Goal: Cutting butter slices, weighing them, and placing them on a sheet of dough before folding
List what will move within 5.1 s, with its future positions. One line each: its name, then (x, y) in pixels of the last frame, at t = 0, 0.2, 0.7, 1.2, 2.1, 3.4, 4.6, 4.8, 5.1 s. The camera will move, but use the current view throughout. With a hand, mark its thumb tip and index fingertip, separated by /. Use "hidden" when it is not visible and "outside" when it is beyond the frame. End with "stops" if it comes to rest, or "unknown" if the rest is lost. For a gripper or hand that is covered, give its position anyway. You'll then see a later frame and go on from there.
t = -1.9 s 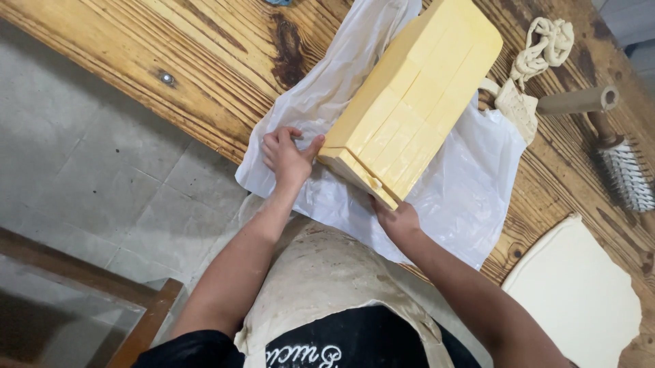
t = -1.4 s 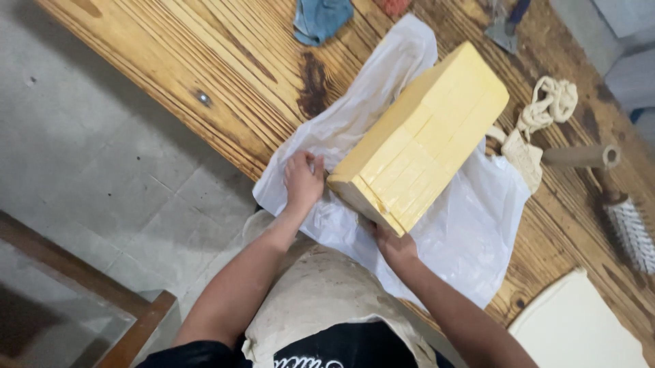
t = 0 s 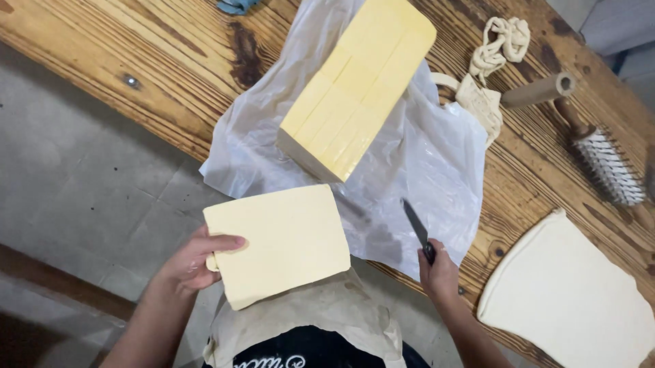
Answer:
black-handled kitchen knife: (419, 230) (416, 209) (417, 215) (417, 222) (417, 222) hidden hidden hidden hidden
large pale butter slice: (278, 243) (299, 246) (405, 242) (372, 254) (48, 312) outside outside outside outside
left hand: (245, 247)/(258, 226) (261, 251)/(276, 225) (385, 268)/(393, 215) (343, 234)/(358, 214) (20, 358)/(16, 319) outside outside outside outside
right hand: (421, 252)/(427, 241) (417, 243)/(427, 230) (426, 280)/(401, 239) (384, 280)/(379, 250) (84, 291)/(91, 270) outside outside outside outside

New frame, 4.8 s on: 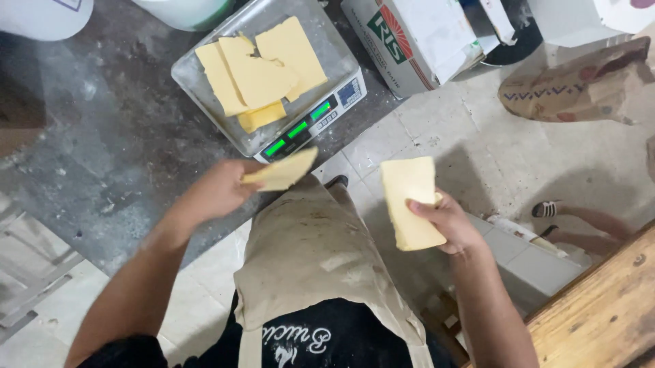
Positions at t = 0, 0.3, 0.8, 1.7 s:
large pale butter slice: (281, 172) (250, 57) (269, 81) hidden
pale rectangular half slice of butter: (412, 202) (424, 180) (413, 189) (404, 206)
left hand: (261, 186)/(269, 176) (227, 91)/(238, 55) (270, 87)/(259, 52) (391, 177)/(401, 162)
right hand: (407, 202)/(406, 193) (425, 184)/(427, 176) (408, 197)/(413, 182) (401, 215)/(411, 204)

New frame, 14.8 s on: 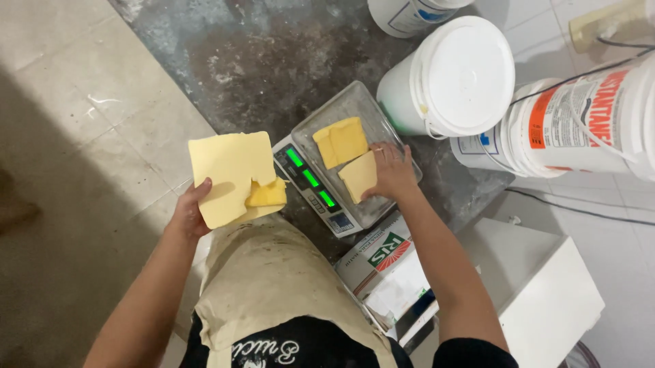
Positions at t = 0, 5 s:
right hand: (366, 200)/(373, 147) outside

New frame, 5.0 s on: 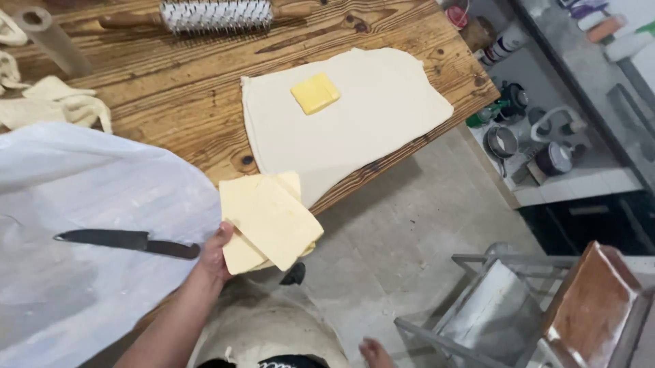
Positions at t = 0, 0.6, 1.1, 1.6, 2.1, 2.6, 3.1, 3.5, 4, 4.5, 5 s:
stack of butter slices: (268, 222) (292, 179) (306, 162) (346, 170) (352, 182) (350, 173) (342, 169) (344, 152) (349, 131) (336, 150) (352, 148)
notched pale butter slice: hidden hidden hidden hidden hidden hidden hidden hidden hidden (333, 151) (348, 149)
small deep-yellow butter slab: (314, 93) (329, 76) (335, 73) (342, 72) (348, 79) (344, 81) (363, 59) (337, 72) stops
small pale butter slab: (274, 219) (295, 175) (307, 156) (347, 164) (349, 177) (349, 167) (343, 164) (346, 147) (349, 122) (365, 118) (363, 107)
left hand: (230, 221)/(257, 211) (270, 199)/(273, 177) (297, 185)/(286, 166) (341, 190)/(328, 173) (358, 209)/(342, 190) (356, 201)/(339, 179) (334, 193)/(320, 173) (337, 173)/(326, 157) (345, 142)/(331, 141) (334, 153)/(326, 156) (326, 173)/(334, 150)
right hand: (361, 342)/(366, 335) (330, 112)/(320, 76) (319, 88)/(313, 71) (326, 90)/(313, 61) (337, 96)/(316, 95) (336, 100)/(316, 96) (360, 62)/(352, 59) (332, 72)/(313, 57) (367, 122)/(348, 96) (374, 111)/(372, 109) (375, 109)/(367, 96)

